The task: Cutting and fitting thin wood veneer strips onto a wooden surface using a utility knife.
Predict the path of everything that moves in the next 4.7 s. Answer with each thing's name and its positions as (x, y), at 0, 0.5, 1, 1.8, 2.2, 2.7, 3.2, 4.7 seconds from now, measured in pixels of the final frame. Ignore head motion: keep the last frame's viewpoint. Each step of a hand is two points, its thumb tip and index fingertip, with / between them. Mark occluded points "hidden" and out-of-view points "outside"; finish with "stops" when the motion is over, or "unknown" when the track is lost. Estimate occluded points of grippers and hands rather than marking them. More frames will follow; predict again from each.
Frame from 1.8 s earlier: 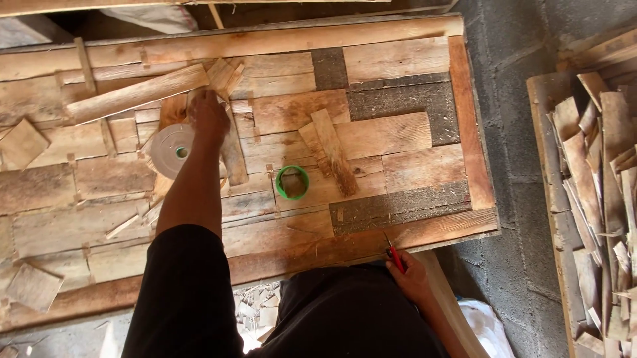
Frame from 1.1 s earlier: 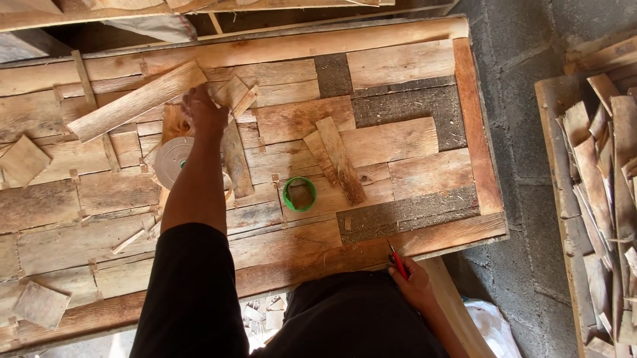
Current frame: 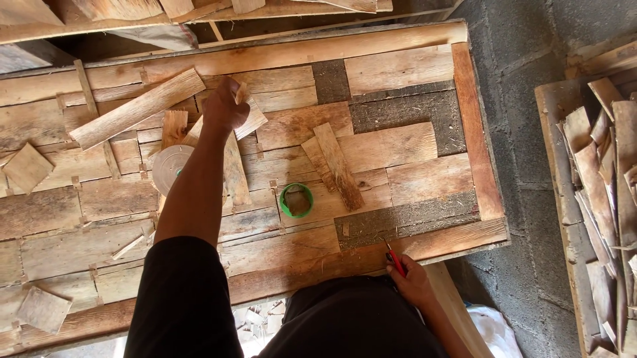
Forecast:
red utility knife: (395, 261) (393, 257) (403, 245) (457, 167) (504, 147) (473, 120) (461, 118) (453, 113)
wide golden veneer strip: (201, 125) (223, 85) (185, 26) (383, 179) (443, 132) (413, 112) (409, 110) (400, 115)
thin wooden stick: (240, 94) (203, 56) (208, 88) stops
brownish narrow veneer plank: (235, 167) (233, 136) (227, 129) stops
left hand: (242, 107)/(236, 91) (217, 55)/(217, 47) (146, 3)/outside (436, 157)/(440, 143) (370, 137)/(369, 124) (350, 148)/(349, 131) (347, 146)/(349, 132) (345, 148)/(349, 132)
right hand: (388, 267)/(388, 261) (385, 264)/(386, 256) (392, 251)/(393, 246) (437, 169)/(435, 162) (484, 139)/(487, 143) (458, 114)/(463, 110) (445, 114)/(449, 113) (437, 121)/(442, 119)

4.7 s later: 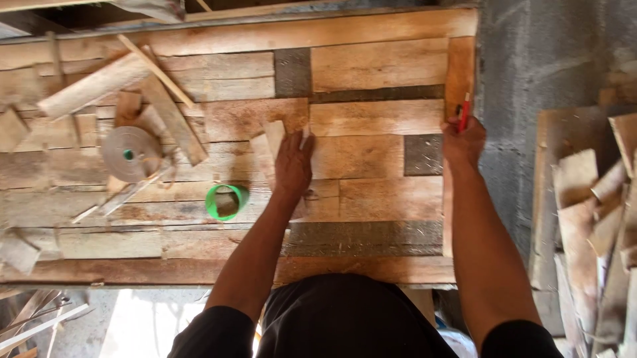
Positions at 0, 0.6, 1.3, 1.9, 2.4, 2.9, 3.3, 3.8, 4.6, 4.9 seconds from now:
red utility knife: (464, 115) (463, 117) (462, 118) (462, 119) (461, 117) (485, 125) (478, 186) (464, 245) (431, 234) (423, 234)
wide golden veneer strip: (376, 117) (373, 120) (372, 121) (372, 122) (374, 119) (400, 103) (387, 166) (379, 217) (346, 239) (346, 238)
left hand: (301, 153)/(309, 134) (297, 158)/(309, 137) (295, 160)/(309, 138) (299, 158)/(307, 136) (299, 158)/(309, 135) (303, 158)/(303, 133) (284, 234)/(284, 225) (289, 237)/(290, 232) (276, 258)/(280, 247) (285, 254)/(285, 242)
right hand: (441, 124)/(448, 121) (439, 125)/(447, 124) (438, 127)/(447, 126) (438, 127)/(447, 126) (439, 122)/(446, 120) (460, 123)/(466, 126) (455, 183)/(461, 182) (441, 239)/(448, 239) (411, 236)/(419, 237) (409, 237)/(416, 236)

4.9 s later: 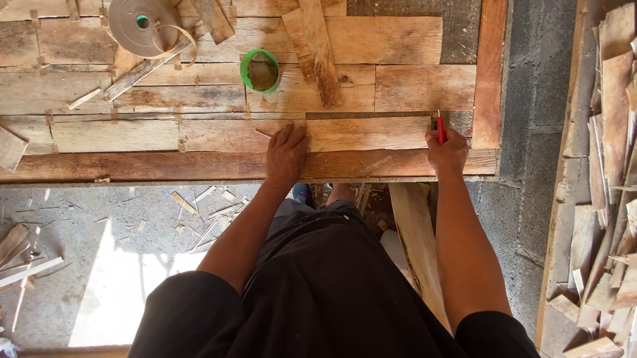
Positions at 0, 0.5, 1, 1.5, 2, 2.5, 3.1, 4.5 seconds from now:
red utility knife: (441, 130) (441, 128) (443, 127) (445, 128) (445, 127) (440, 120) (425, 112) (436, 118)
wide golden veneer strip: (368, 133) (368, 132) (369, 131) (371, 133) (372, 132) (373, 132) (372, 132) (388, 125)
left hand: (307, 149)/(308, 135) (309, 147)/(310, 133) (303, 151)/(309, 134) (310, 146)/(313, 134) (312, 146)/(313, 132) (317, 152)/(318, 131) (318, 153)/(316, 132) (242, 205)/(238, 197)
right hand: (427, 134)/(433, 135) (426, 136)/(432, 137) (427, 136)/(433, 137) (428, 137)/(435, 139) (427, 136)/(435, 138) (428, 127)/(446, 122) (412, 120)/(436, 113) (283, 108)/(287, 107)

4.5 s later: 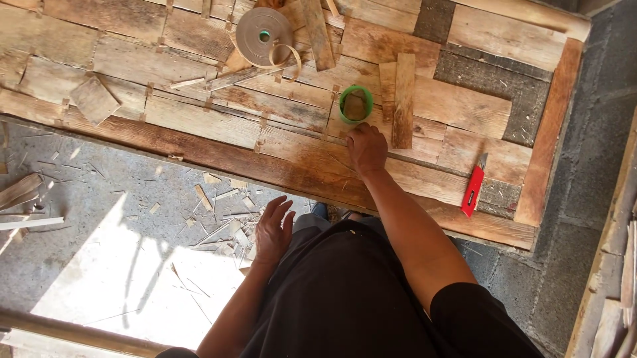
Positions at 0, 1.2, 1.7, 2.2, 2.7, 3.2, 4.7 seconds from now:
small piece of brown tape: hidden hidden (346, 139) (350, 135) (350, 133) (348, 133) (346, 109)
left hand: (292, 212)/(290, 204) (339, 172)/(332, 163) (320, 122)/(322, 117) (345, 136)/(341, 132) (341, 136)/(342, 135) (342, 132)/(339, 124) (345, 106)/(324, 107)
right hand: (346, 138)/(350, 138) (361, 140)/(357, 137) (369, 148)/(362, 142) (370, 146)/(359, 138) (362, 141)/(357, 133) (356, 137)/(354, 135) (355, 109)/(365, 98)

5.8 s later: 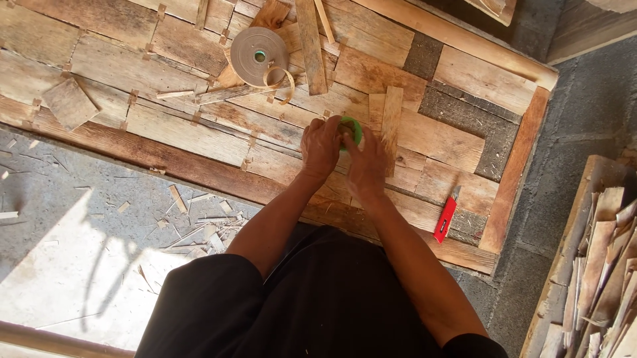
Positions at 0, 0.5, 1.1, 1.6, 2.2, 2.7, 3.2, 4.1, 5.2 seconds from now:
small piece of brown tape: (344, 132) (346, 133) (346, 136) (350, 136) (355, 168) (350, 188) (351, 195) (345, 196) (344, 196)
left hand: (340, 135)/(340, 117) (338, 133)/(338, 123) (340, 135)/(338, 128) (344, 136)/(344, 127) (350, 171)/(343, 155) (348, 198)/(340, 185) (348, 214)/(340, 199) (335, 238)/(347, 220) (336, 238)/(346, 218)
right hand: (356, 165)/(347, 135) (356, 170)/(345, 140) (354, 169)/(344, 145) (353, 166)/(345, 141) (368, 175)/(367, 172) (370, 195)/(362, 197) (363, 202)/(363, 204) (351, 202)/(354, 204) (349, 198)/(357, 198)

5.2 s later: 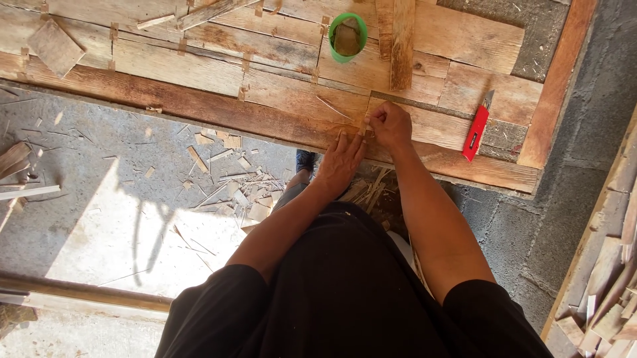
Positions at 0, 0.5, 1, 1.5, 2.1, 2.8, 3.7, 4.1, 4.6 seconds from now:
red utility knife: (477, 130) (477, 130) (477, 130) (477, 130) (477, 130) (480, 128) (451, 137) (433, 132) (422, 121)
left hand: (354, 163)/(364, 140) (355, 164)/(363, 141) (348, 167)/(357, 142) (346, 169)/(355, 146) (350, 174)/(360, 150) (329, 128)/(322, 105) outside outside outside
right hand: (365, 119)/(375, 118) (363, 118)/(375, 120) (363, 124)/(376, 119) (364, 131)/(376, 122) (432, 138)/(447, 127) (466, 145)/(486, 142) (442, 145)/(443, 141) (426, 139)/(427, 137) (415, 129)/(416, 125)

